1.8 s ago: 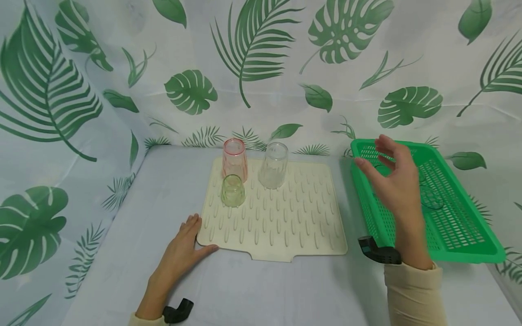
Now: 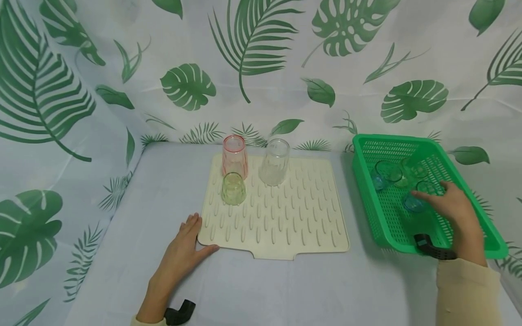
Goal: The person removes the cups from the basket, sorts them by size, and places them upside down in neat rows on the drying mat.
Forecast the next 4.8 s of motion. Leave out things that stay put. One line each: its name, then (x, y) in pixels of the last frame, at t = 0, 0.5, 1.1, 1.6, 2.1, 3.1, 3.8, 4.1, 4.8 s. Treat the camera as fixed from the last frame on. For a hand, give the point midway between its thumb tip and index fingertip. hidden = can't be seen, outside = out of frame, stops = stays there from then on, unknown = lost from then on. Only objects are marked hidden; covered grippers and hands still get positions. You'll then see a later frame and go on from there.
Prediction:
blue transparent cup: (419, 197) (418, 198) (417, 198) (433, 184) (445, 169) (367, 178) (316, 192) (303, 199) (288, 209)
right hand: (440, 185) (438, 190) (438, 195) (459, 181) (463, 162) (377, 176) (326, 191) (313, 199) (298, 209)

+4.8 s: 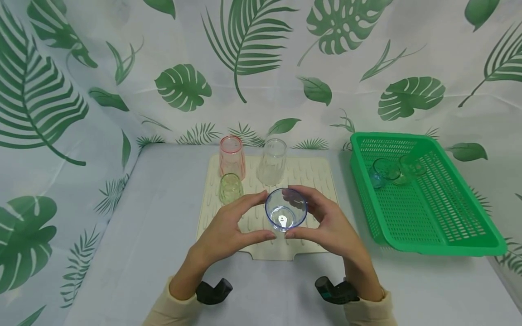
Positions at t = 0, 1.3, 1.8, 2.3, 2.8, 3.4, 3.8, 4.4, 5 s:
blue transparent cup: (285, 210) (270, 217) (265, 214) (269, 211) (278, 208) (285, 194) (280, 189) (274, 192) (272, 192)
left hand: (280, 214) (277, 218) (272, 214) (268, 214) (264, 217) (242, 220) (229, 227) (221, 228) (220, 229)
right hand: (295, 210) (280, 220) (271, 221) (287, 216) (295, 204) (299, 187) (291, 182) (283, 185) (281, 186)

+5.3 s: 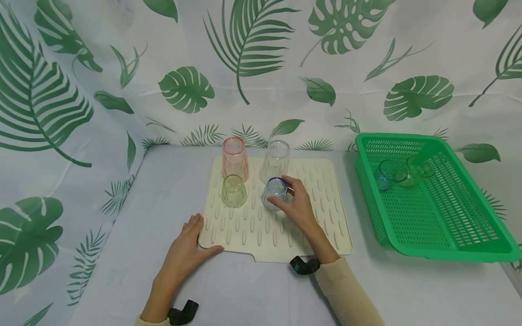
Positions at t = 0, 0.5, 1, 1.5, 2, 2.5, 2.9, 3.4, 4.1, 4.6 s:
right hand: (284, 187) (288, 185) (299, 175) (330, 162) (369, 146) (401, 140) (408, 148) (407, 157) (400, 168) (399, 171)

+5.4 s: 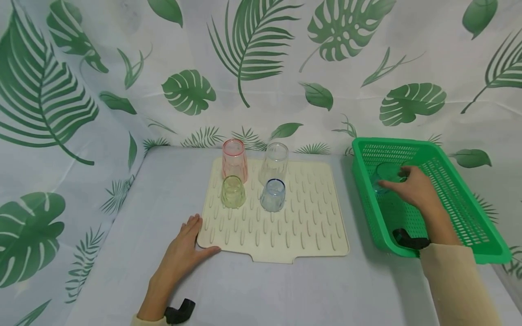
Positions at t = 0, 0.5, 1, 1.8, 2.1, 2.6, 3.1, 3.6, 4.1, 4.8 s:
blue transparent cup: (388, 177) (397, 169) (399, 164) (362, 184) (341, 190) (311, 201) (293, 213) (283, 223) (278, 226) (268, 224)
left hand: (220, 232) (220, 232) (219, 232) (222, 228) (232, 219) (258, 213) (279, 217) (287, 225) (287, 228) (274, 225)
right hand: (399, 174) (410, 164) (413, 158) (373, 182) (352, 188) (323, 200) (304, 212) (294, 222) (288, 228) (282, 231)

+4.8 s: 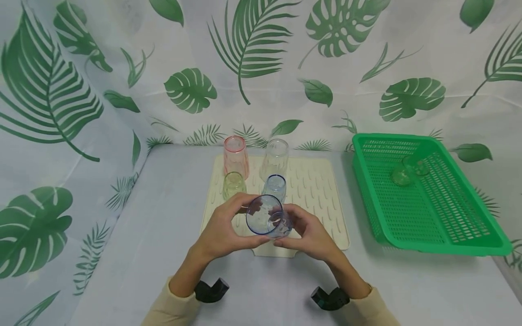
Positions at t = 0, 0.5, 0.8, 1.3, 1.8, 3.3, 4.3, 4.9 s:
blue transparent cup: (268, 217) (274, 218) (273, 215) (269, 205) (258, 206) (230, 212) stops
left hand: (275, 218) (266, 223) (256, 224) (231, 225) (224, 228) (219, 229) unknown
right hand: (283, 225) (289, 216) (288, 209) (286, 198) (272, 199) (239, 207) (243, 208) (258, 197)

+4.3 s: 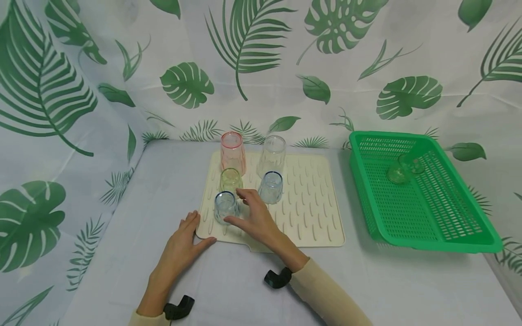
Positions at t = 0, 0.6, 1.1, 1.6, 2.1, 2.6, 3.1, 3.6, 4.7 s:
right hand: (240, 204) (255, 194) (283, 174) (310, 155) (340, 139) (374, 132) (401, 131) (417, 140) (422, 158)

